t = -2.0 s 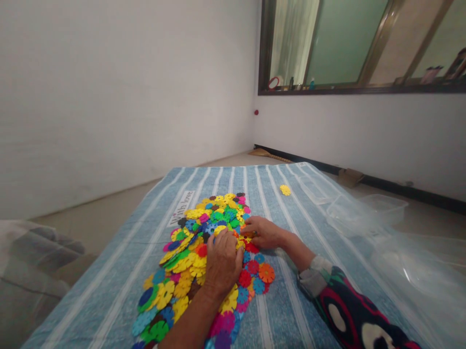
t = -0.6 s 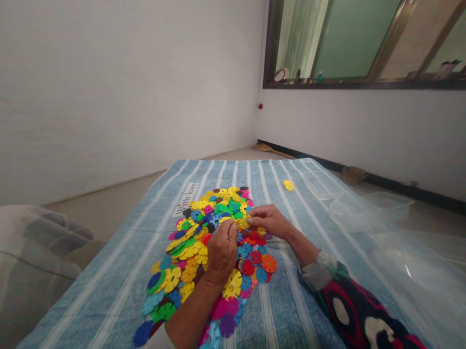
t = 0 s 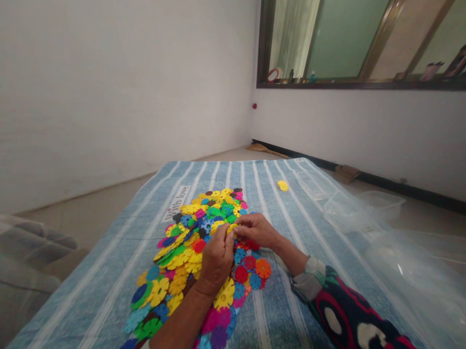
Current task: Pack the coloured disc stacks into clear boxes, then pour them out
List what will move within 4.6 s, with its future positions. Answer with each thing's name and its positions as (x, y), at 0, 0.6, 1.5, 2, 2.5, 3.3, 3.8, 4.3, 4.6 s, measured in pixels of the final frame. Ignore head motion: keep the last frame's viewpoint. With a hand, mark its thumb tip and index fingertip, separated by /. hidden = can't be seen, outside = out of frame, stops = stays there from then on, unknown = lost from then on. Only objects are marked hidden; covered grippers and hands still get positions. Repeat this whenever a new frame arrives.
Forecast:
yellow flower disc: (231, 229) (272, 193) (283, 189) stops
left hand: (231, 233)/(233, 226) (236, 238)/(239, 229) (238, 241)/(242, 241) (239, 241)/(243, 242) (240, 243)/(245, 245) (217, 233)/(220, 222) (222, 230)/(223, 226) (231, 232)/(228, 238) (232, 233)/(229, 240)
right hand: (233, 231)/(234, 234) (273, 195)/(272, 198) (286, 190)/(285, 192) (282, 193)/(282, 189) (250, 221)/(247, 220) (237, 241)/(233, 246) (239, 235)/(236, 230) (238, 236)/(230, 226) (238, 237)/(230, 229)

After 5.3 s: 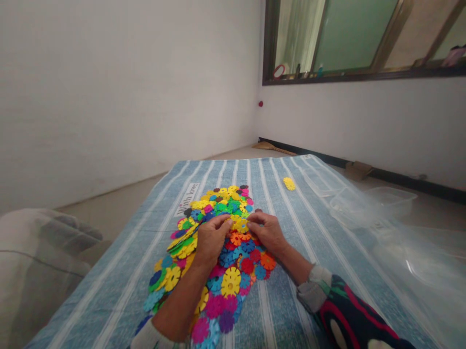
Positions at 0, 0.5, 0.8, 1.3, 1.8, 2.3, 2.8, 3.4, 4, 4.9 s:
yellow flower disc: (240, 224) (242, 223) (242, 225) (273, 195) (290, 185) stops
yellow flower disc: hidden hidden hidden hidden hidden hidden hidden (192, 229) (191, 227) (224, 223)
left hand: (231, 221)/(231, 216) (235, 224)/(235, 217) (237, 226)/(238, 220) (229, 223)/(232, 218) (230, 225)/(231, 222) (230, 225)/(231, 224) (228, 226)/(229, 225) (187, 242)/(189, 243) (185, 236)/(188, 241) (220, 223)/(219, 225)
right hand: (249, 224)/(247, 224) (248, 224)/(245, 218) (248, 225)/(246, 223) (278, 196)/(276, 194) (296, 188)/(293, 184) (298, 190)/(295, 185) (280, 208)/(276, 206) (264, 227)/(259, 228) (263, 228)/(258, 230) (257, 229)/(255, 226)

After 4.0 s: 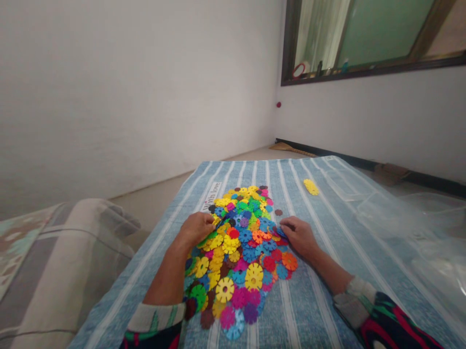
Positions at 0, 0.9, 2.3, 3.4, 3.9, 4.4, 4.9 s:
yellow flower disc: (216, 220) (247, 219) (273, 224) (271, 227) (269, 226) (275, 230) (276, 231)
left hand: (212, 227)/(213, 232) (244, 217)/(242, 219) (271, 222)/(273, 232) (273, 225)/(274, 229) (275, 226)/(272, 227) (281, 232)/(276, 230) (282, 234)/(276, 232)
right hand: (283, 226)/(279, 228) (278, 227)/(276, 224) (270, 230)/(269, 224) (270, 230)/(265, 232) (272, 231)/(266, 211) (267, 236)/(269, 209) (266, 238)/(267, 212)

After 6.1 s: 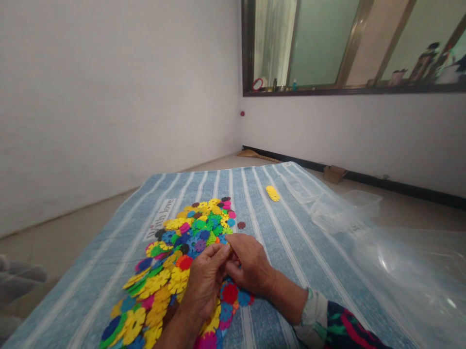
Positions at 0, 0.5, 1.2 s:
yellow flower disc: (260, 217) (272, 204) (274, 197)
left hand: (232, 248)/(231, 252) (239, 252)/(236, 252) (243, 261)/(242, 260)
right hand: (229, 258)/(223, 247) (268, 208)/(272, 201) (273, 201)/(278, 198)

